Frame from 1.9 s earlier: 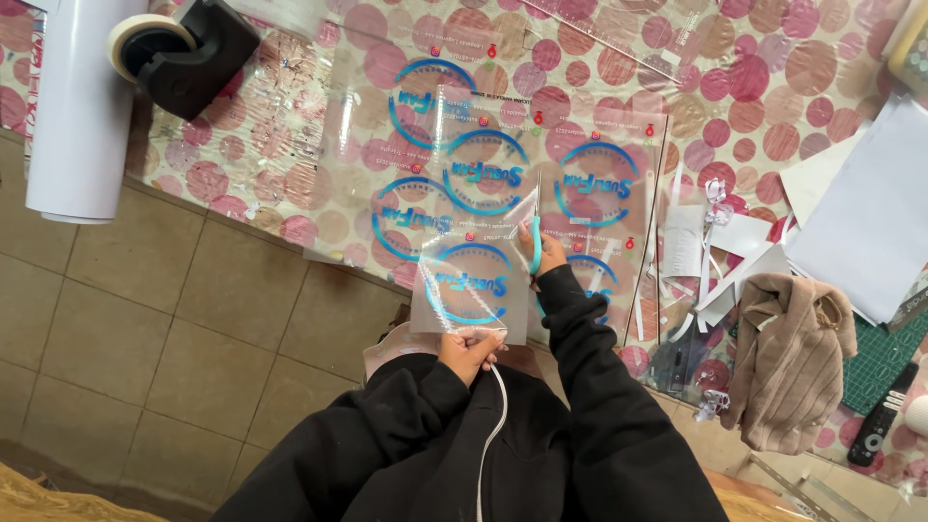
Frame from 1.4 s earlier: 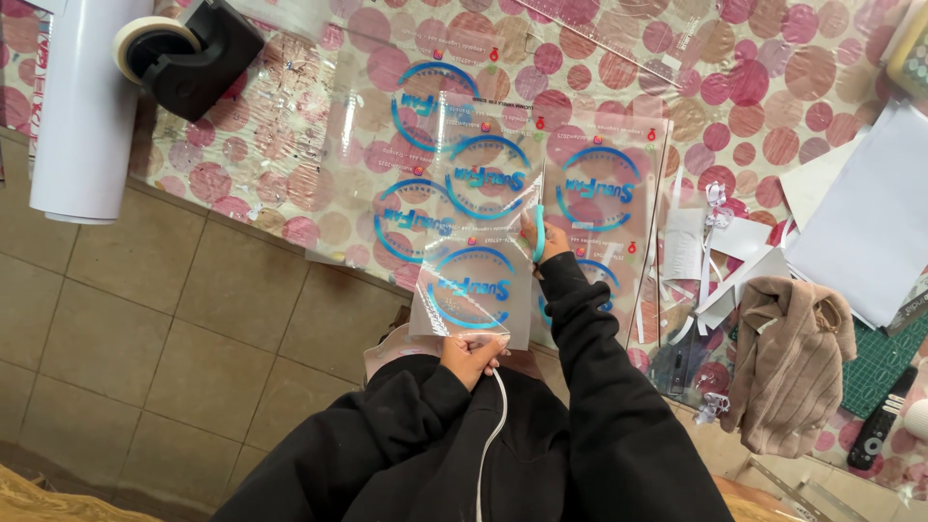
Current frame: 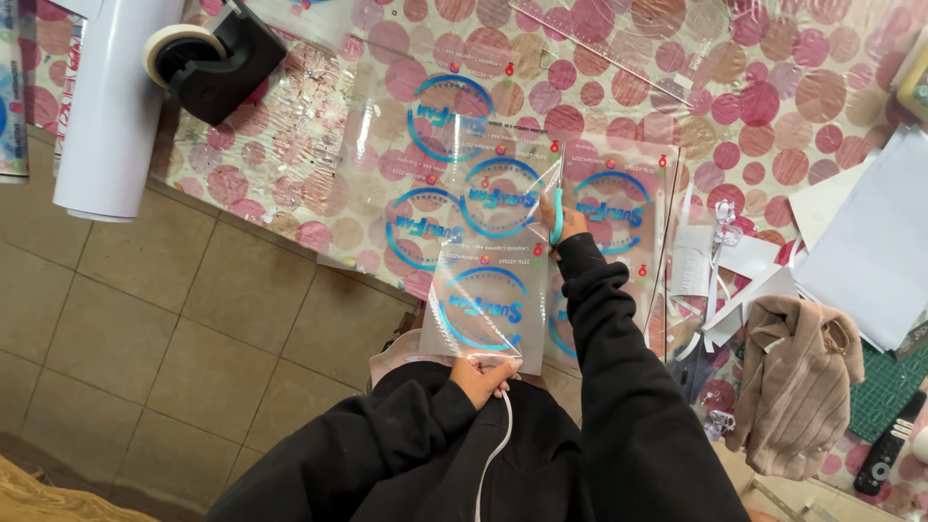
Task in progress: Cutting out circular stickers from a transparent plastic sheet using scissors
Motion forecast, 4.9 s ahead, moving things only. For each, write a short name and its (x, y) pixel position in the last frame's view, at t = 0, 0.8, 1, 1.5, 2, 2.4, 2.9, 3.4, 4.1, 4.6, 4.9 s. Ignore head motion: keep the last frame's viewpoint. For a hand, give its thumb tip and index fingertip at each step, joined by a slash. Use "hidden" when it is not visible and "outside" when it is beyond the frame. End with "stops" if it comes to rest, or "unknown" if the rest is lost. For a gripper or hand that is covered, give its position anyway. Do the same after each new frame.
turquoise-handled scissors: (558, 199) (581, 175) (609, 187) (530, 268) (500, 284) (493, 276) (478, 274) (478, 273) (476, 270) stops
clear sticker sheet with blue round print: (493, 249) (495, 243) (483, 214) (450, 177) (447, 175) (429, 178) (435, 195) (436, 198) (430, 199) (433, 205) (436, 210)
left hand: (517, 366)/(514, 370) (506, 362)/(499, 369) (457, 314)/(451, 316) (358, 234)/(339, 235) (402, 247)/(398, 212) (359, 234)/(357, 190) (364, 249)/(357, 210) (364, 253)/(358, 215) (363, 253)/(357, 214) (365, 264)/(360, 225) (367, 271)/(362, 233)
right hand: (534, 203)/(542, 228) (548, 177)/(553, 205) (585, 179)/(581, 196) (523, 294)/(519, 273) (501, 290)/(487, 292) (496, 283)/(482, 285) (477, 281)/(464, 283) (479, 280)/(464, 281) (475, 282)/(462, 282) (473, 283)/(461, 281) (477, 276)/(464, 277)

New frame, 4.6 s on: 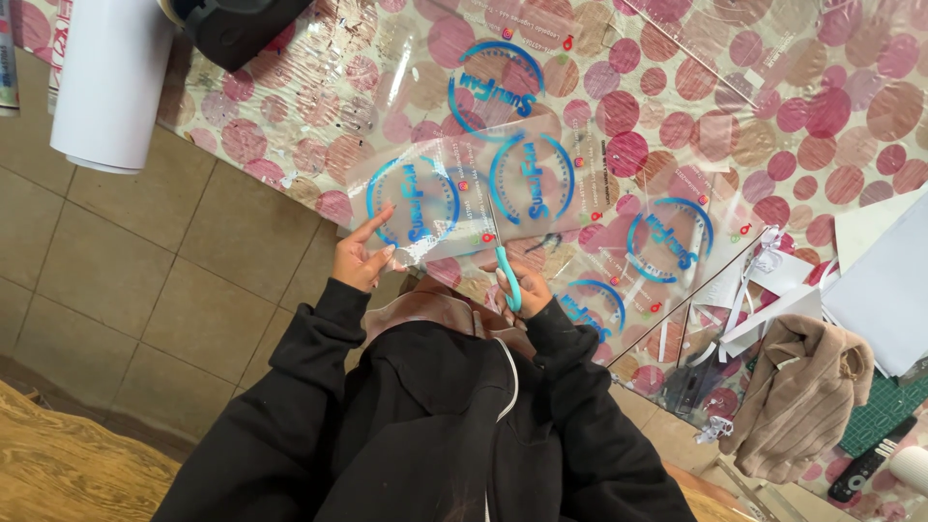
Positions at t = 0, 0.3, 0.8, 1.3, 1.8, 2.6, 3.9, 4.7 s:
turquoise-handled scissors: (502, 257) (505, 254) (506, 251) (506, 246) (505, 241) (502, 227) (628, 202) (607, 189)
clear sticker sheet with blue round print: (470, 190) (472, 194) (467, 200) (435, 214) (430, 225) (424, 233) (538, 208) (544, 206)
left hand: (392, 245)/(390, 203) (392, 252)/(390, 212) (396, 256)/(392, 216) (397, 263)/(397, 222) (398, 274)/(398, 232) (392, 280)/(395, 239) (498, 203)/(459, 140) (513, 213)/(493, 181)
right hand: (500, 274)/(486, 268) (505, 266)/(489, 264) (502, 264)/(491, 260) (499, 258)/(492, 254) (502, 249)/(494, 247) (500, 232)/(498, 234) (592, 228)/(621, 208) (598, 219)/(615, 193)

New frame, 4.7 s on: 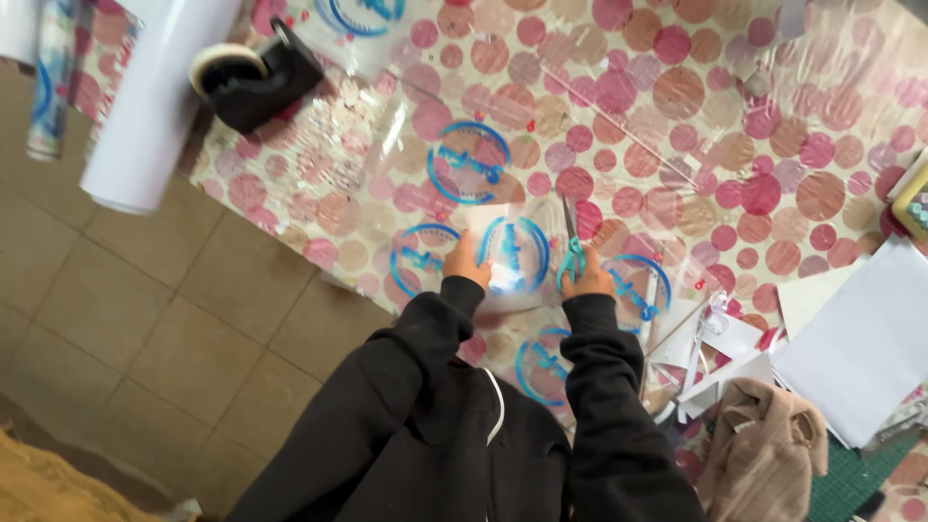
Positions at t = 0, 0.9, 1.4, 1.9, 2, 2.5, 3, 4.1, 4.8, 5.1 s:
turquoise-handled scissors: (573, 244) (517, 306) (508, 335) (495, 306) (495, 302) (460, 318) (434, 342) (403, 331) stops
clear sticker sheet with blue round print: (513, 255) outside (371, 5) outside outside outside hidden hidden hidden hidden
clear square with one blue logo: (516, 255) outside (370, 5) hidden hidden hidden hidden hidden hidden hidden
left hand: (485, 261)/(468, 231) outside outside outside (368, 37)/(385, 5) (371, 282)/(339, 237) (392, 285)/(387, 270) (383, 283)/(379, 268) stops
right hand: (565, 270)/(581, 248) (496, 318)/(523, 313) (487, 346)/(511, 344) (469, 301)/(495, 314) (468, 300)/(502, 305) (442, 316)/(453, 309) (424, 355)/(421, 346) (393, 340)/(389, 338) stops

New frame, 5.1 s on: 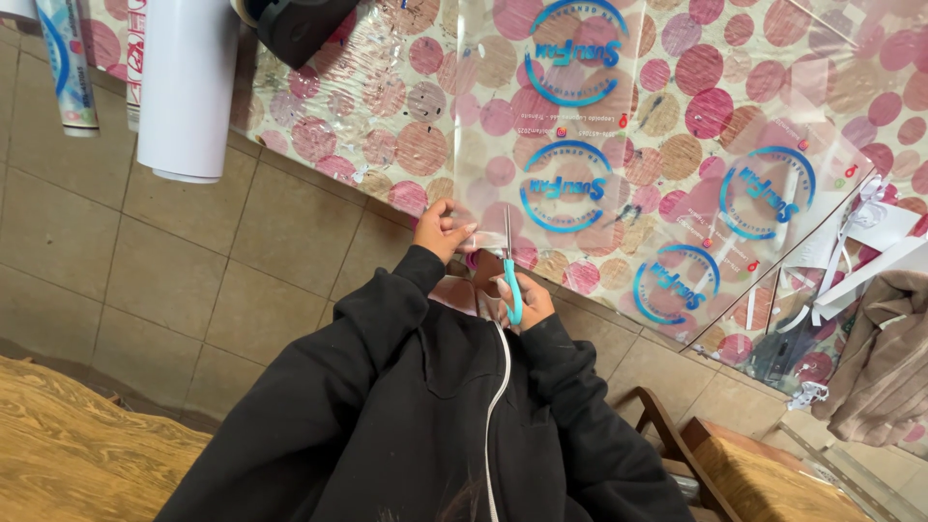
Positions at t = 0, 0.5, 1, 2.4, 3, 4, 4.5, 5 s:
turquoise-handled scissors: (509, 270) (508, 261) (507, 254) (500, 237) (500, 228) (502, 212) (504, 204) (511, 190)
clear sheet with two blue logos: (551, 120) (552, 132) (555, 145) (544, 156) (543, 165) (546, 186) (548, 193) (550, 198)
left hand: (472, 227)/(463, 210) (473, 238)/(464, 219) (470, 246)/(464, 227) (463, 256)/(457, 238) (460, 265)/(456, 247) (454, 283)/(452, 263) (452, 292)/(453, 272) (454, 299)/(455, 281)
right hand: (498, 283)/(494, 281) (494, 272)/(493, 274) (492, 263)/(492, 275) (484, 246)/(486, 252) (481, 237)/(488, 245) (486, 216)/(489, 229) (481, 205)/(489, 223) (494, 188)/(500, 205)

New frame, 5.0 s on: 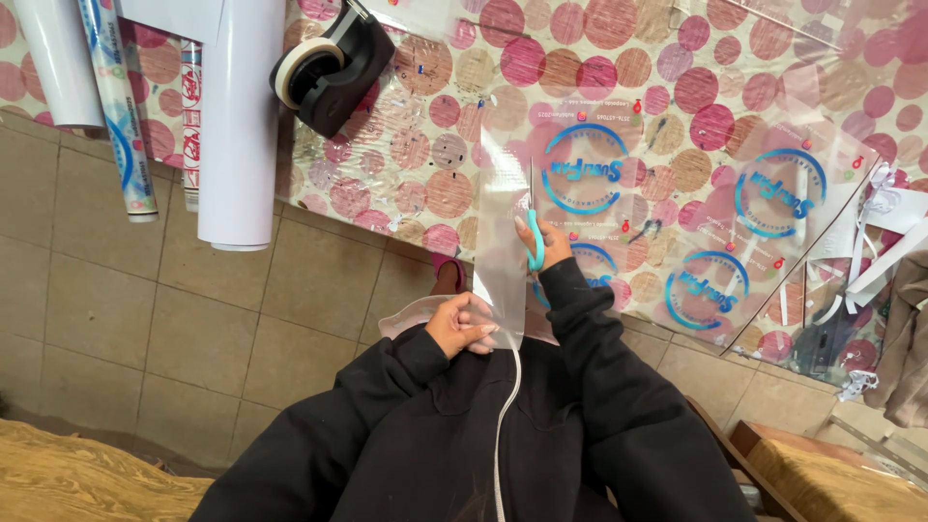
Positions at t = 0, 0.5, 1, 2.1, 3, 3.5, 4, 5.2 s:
turquoise-handled scissors: (532, 220) (531, 215) (530, 198) (533, 154) (741, 239) outside (781, 318) (677, 305)
blank translucent plastic strip: (500, 239) (499, 240) (500, 238) (496, 226) (658, 220) outside (906, 251) (906, 251)
left hand: (492, 329)/(490, 312) (490, 333)/(488, 315) (490, 335)/(488, 318) (486, 339)/(484, 328) (520, 297)/(558, 260) (538, 306)/(580, 257) (569, 243)/(571, 221) (500, 159)/(486, 138)
right hand: (516, 220)/(523, 235) (513, 217)/(524, 230) (511, 199)/(522, 214) (504, 154)/(517, 174) (691, 235)/(726, 211) outside (783, 303)/(783, 314) (628, 300)/(669, 297)

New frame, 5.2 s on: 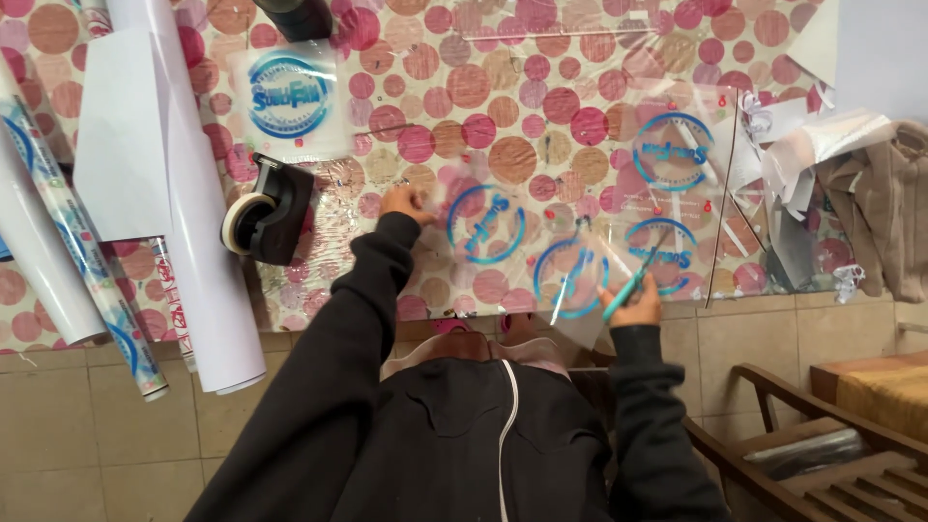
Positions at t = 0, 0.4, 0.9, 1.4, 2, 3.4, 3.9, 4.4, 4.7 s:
turquoise-handled scissors: (638, 277) (631, 190) (526, 284) (522, 286) (520, 290) (515, 292) (515, 291) (490, 303) (481, 288)
clear sheet with two blue logos: (528, 251) (477, 211) stops
left hand: (439, 220)/(421, 208) (380, 252)/(360, 233) (375, 261)/(367, 258) (434, 263)/(436, 264) (461, 253)/(463, 257) stops
right hand: (594, 291)/(629, 273) (595, 207)/(626, 196) (518, 296)/(520, 287) (513, 297)/(515, 289) (509, 300)/(512, 292) (504, 301)/(507, 297) (505, 302)/(507, 298) (484, 309)/(478, 314) (469, 295)/(467, 299)

